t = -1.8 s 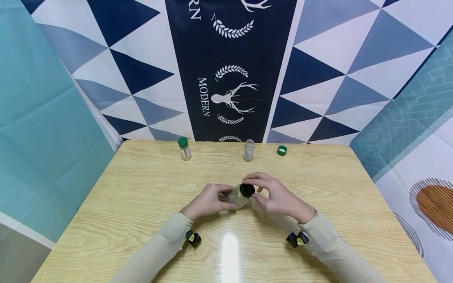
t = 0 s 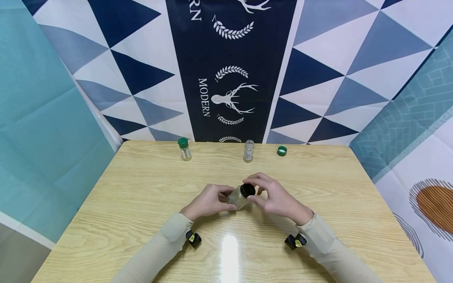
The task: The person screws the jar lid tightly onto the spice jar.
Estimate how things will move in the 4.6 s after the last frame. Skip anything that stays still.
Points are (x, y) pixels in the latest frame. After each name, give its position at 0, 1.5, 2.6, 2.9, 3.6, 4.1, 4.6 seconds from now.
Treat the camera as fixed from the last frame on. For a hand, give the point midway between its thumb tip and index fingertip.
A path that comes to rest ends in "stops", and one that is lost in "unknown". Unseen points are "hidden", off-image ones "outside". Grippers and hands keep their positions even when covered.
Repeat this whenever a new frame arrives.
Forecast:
glass spice jar with black lid: (241, 197) (240, 195) (234, 197) (230, 197) (228, 196) (227, 193) (223, 186)
left hand: (245, 200) (244, 201) (239, 201) (236, 204) (232, 200) (229, 198) (226, 192)
right hand: (252, 190) (252, 190) (242, 194) (241, 199) (241, 201) (239, 198) (235, 192)

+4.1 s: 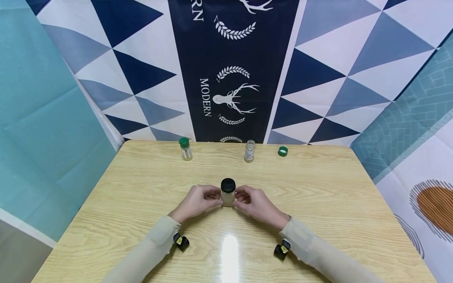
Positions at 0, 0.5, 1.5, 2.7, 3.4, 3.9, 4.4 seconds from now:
glass spice jar with black lid: (228, 193) (224, 186) (220, 175) (217, 164) (215, 158) (214, 154) (214, 151)
left hand: (230, 197) (227, 191) (225, 180) (220, 168) (220, 161) (219, 157) (219, 154)
right hand: (240, 198) (236, 191) (231, 179) (227, 168) (226, 161) (226, 156) (225, 154)

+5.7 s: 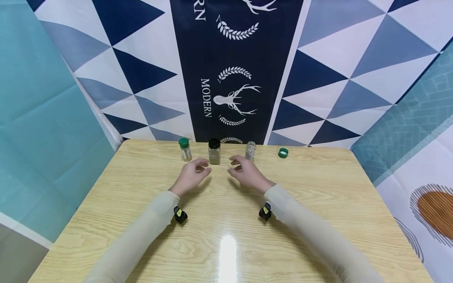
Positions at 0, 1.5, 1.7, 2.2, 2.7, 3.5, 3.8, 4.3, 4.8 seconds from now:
small clear spice jar: (251, 151) (251, 151) (251, 151) (250, 152) (248, 155) (244, 164) (243, 165) (242, 167) (240, 170)
left hand: (217, 165) (240, 166) (240, 167) (241, 167) (241, 164) (243, 165) (244, 168) (246, 170) (245, 173)
right hand: (237, 164) (265, 142) (261, 145) (258, 147) (256, 151) (251, 161) (251, 162) (250, 164) (248, 167)

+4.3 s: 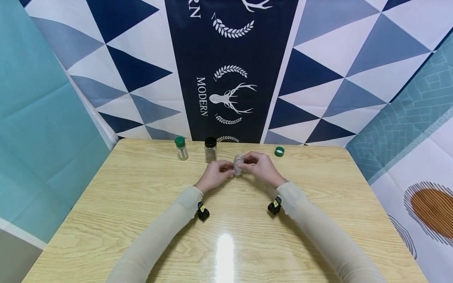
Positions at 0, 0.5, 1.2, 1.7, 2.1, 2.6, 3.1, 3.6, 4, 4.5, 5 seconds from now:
small clear spice jar: (238, 166) (236, 168) (235, 175) (233, 179) (233, 184) (232, 188) (230, 191) (229, 192) (230, 193) (230, 194) (229, 197)
left hand: (243, 169) (241, 172) (240, 178) (238, 183) (237, 187) (237, 191) (237, 194) (238, 195) (237, 196) (237, 197) (237, 200)
right hand: (247, 163) (245, 166) (244, 173) (242, 177) (241, 181) (241, 186) (238, 189) (239, 189) (246, 189) (258, 184) (270, 172)

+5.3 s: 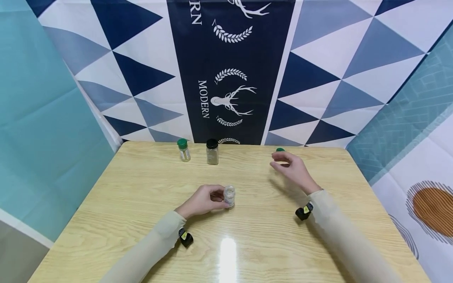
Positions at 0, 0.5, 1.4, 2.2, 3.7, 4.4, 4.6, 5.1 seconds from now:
green screw lid: (280, 150) (280, 150) (280, 150) (280, 152) (279, 153) (276, 158) (275, 160) (270, 162)
right hand: (279, 159) (289, 142) (291, 146) (288, 150) (287, 152) (285, 157) (283, 159) (279, 162)

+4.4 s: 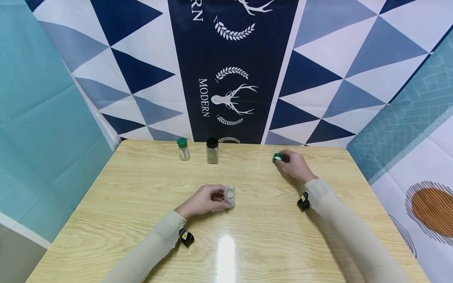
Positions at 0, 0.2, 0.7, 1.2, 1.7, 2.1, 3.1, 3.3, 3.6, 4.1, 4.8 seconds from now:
green screw lid: (277, 158) (276, 159) (272, 163) (267, 172) (265, 180) (265, 182) (256, 187) (254, 189) (253, 191) (252, 193) (247, 193)
right hand: (285, 157) (284, 158) (280, 161) (275, 172) (272, 180) (272, 182) (262, 188) (261, 190) (260, 193) (257, 195) (251, 194)

